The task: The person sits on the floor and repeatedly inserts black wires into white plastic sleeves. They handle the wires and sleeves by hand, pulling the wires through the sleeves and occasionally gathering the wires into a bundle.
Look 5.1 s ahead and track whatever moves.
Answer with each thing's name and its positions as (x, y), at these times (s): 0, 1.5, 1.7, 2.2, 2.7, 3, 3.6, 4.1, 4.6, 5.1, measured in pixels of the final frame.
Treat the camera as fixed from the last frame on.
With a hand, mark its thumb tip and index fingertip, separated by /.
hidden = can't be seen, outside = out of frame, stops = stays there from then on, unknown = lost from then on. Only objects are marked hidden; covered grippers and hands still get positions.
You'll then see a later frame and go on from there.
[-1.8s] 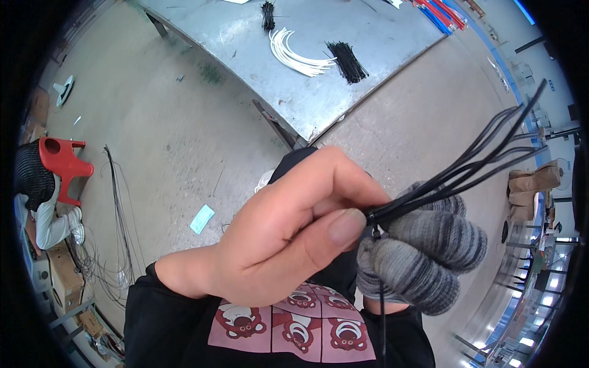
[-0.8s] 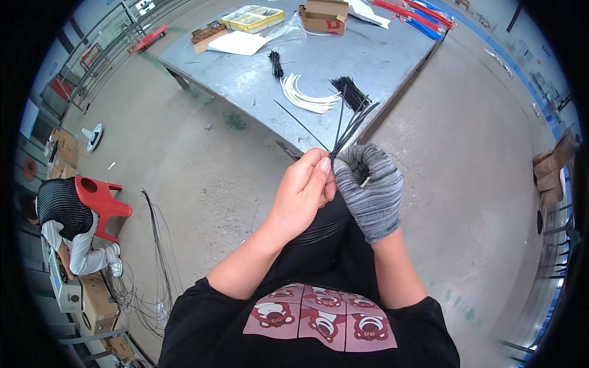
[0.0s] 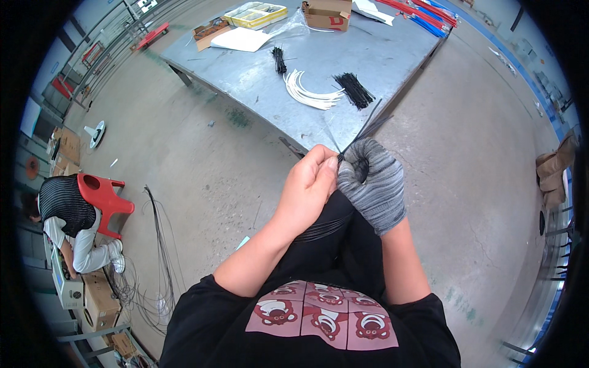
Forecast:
bundle of long black wires: (344, 153) (347, 146) (349, 144) (330, 135) (328, 137) (344, 146) (351, 149) (352, 150) (361, 157) (436, 188)
black zip tie: (333, 138) (327, 144) (335, 146) (329, 155) (344, 164) (343, 174) (345, 175) (346, 174) (342, 160) hidden
left hand: (335, 162)/(337, 168) (337, 157)/(343, 165) (336, 155)/(346, 163) (319, 148)/(331, 151) (319, 149)/(331, 154) (332, 157)/(341, 165) (338, 164)/(340, 164) (339, 167)/(341, 166) (341, 177)/(344, 164) (370, 224)/(387, 195)
right hand: (344, 166)/(351, 161) (352, 168)/(358, 162) (362, 172)/(368, 165) (363, 172)/(371, 142) (375, 171)/(380, 154) (348, 185)/(350, 175) (346, 183)/(342, 178) (348, 186)/(343, 178) (354, 175)/(354, 166) (376, 211)/(385, 215)

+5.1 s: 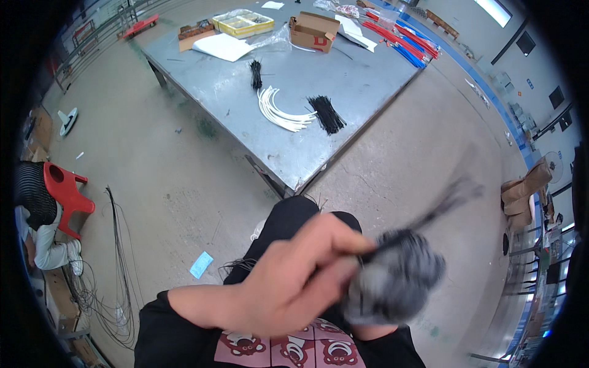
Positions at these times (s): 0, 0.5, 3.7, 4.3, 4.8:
bundle of long black wires: (405, 232) hidden (203, 179) (431, 267) (469, 257)
left hand: (337, 264)/(355, 236) (328, 316)/(368, 281) (80, 183)/(78, 171) (103, 99)/(114, 99) unknown
right hand: (344, 253)/(353, 256) (304, 234)/(316, 223) (499, 175)/(499, 175) (419, 298)/(419, 297) (435, 334)/(438, 330)

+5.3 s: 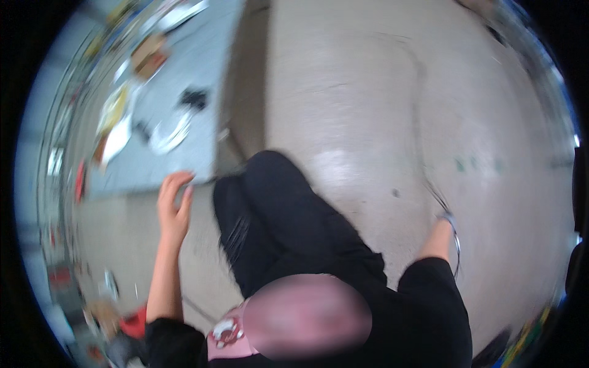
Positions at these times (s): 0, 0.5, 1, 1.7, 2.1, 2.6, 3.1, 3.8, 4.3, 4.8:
bundle of long black wires: (433, 189) (338, 169) stops
bundle of long black wires: (236, 239) (241, 242) (253, 255) (236, 211) (229, 211) (226, 213) (224, 214) (225, 213) (224, 211) (236, 201)
left hand: (190, 191)/(192, 181) (247, 260)/(230, 249) (253, 265)/(248, 260) (229, 209)/(236, 206) (225, 212)/(233, 216) (221, 212)/(230, 214) (217, 212)/(227, 213) (220, 208)/(228, 212) (208, 209)/(214, 210) (223, 207)/(226, 209)
right hand: (450, 206)/(445, 201) (374, 152)/(372, 151) (256, 223)/(253, 231) (241, 232)/(242, 230) (228, 204)/(230, 203) (229, 204)/(231, 206) (228, 202)/(227, 204) (234, 197)/(232, 200) (253, 174)/(249, 179) (252, 149)/(253, 152)

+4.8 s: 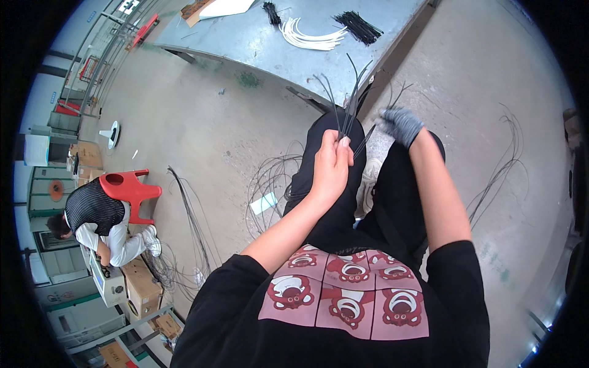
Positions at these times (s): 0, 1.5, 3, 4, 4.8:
bundle of long black wires: (344, 143) (358, 156) (341, 126) (347, 124) (350, 117)
left hand: (346, 140)/(345, 145) (353, 168)/(353, 167) (310, 64)/(355, 61) (328, 106)/(329, 96) (342, 108)/(352, 92)
right hand: (381, 108)/(377, 111) (371, 103)/(351, 110) (338, 118)/(326, 139) (353, 120)/(337, 139) (349, 120)/(336, 125)

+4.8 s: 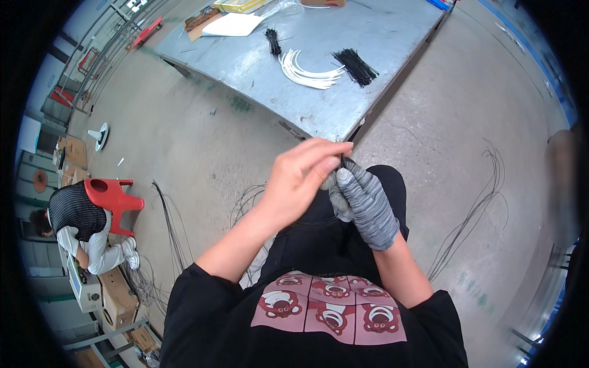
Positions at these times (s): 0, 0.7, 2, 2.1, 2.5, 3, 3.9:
bundle of long black wires: (342, 170) (406, 181) (371, 182) (370, 184) (373, 190) (403, 174) (381, 182)
white plastic sleeve: hidden hidden (280, 130) (279, 136) (286, 155) (321, 180) (332, 134)
left hand: (336, 162)/(346, 147) (300, 92)/(297, 92) (308, 148)/(308, 147) (306, 153)/(307, 151) (271, 143)/(284, 145) (248, 165)/(274, 184) (310, 110)/(319, 95)
right hand: (341, 172)/(328, 174) (407, 158)/(401, 166) (361, 175)/(362, 170) (361, 178)/(362, 172) (368, 179)/(366, 181) (396, 162)/(392, 166) (372, 171)/(368, 180)

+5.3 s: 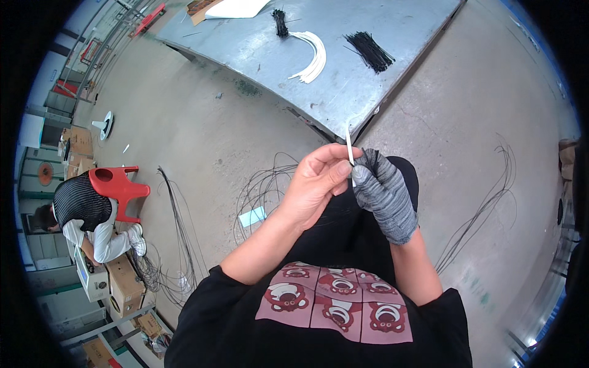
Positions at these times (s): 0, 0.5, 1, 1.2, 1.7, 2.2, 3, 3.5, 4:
bundle of long black wires: (361, 170) (366, 195) (364, 195) (364, 194) (366, 194) (361, 197) (352, 199) (349, 218) (346, 197)
white plastic sleeve: (350, 150) (298, 172) (259, 172) (274, 178) (261, 179) (272, 177) (301, 156) (256, 130) (379, 122)
left hand: (343, 164)/(353, 153) (326, 181)/(321, 170) (326, 186)/(320, 174) (325, 186)/(318, 174) (329, 187)/(321, 173) (337, 192)/(331, 174) (333, 183)/(338, 188) (264, 140)/(271, 140) (328, 187)/(330, 182)
right hand: (355, 169)/(351, 165) (363, 198)/(361, 197) (361, 198)/(361, 190) (359, 197)/(362, 187) (360, 198)/(364, 183) (354, 202)/(358, 184) (343, 197)/(338, 198) (352, 209)/(343, 214) (338, 197)/(335, 198)

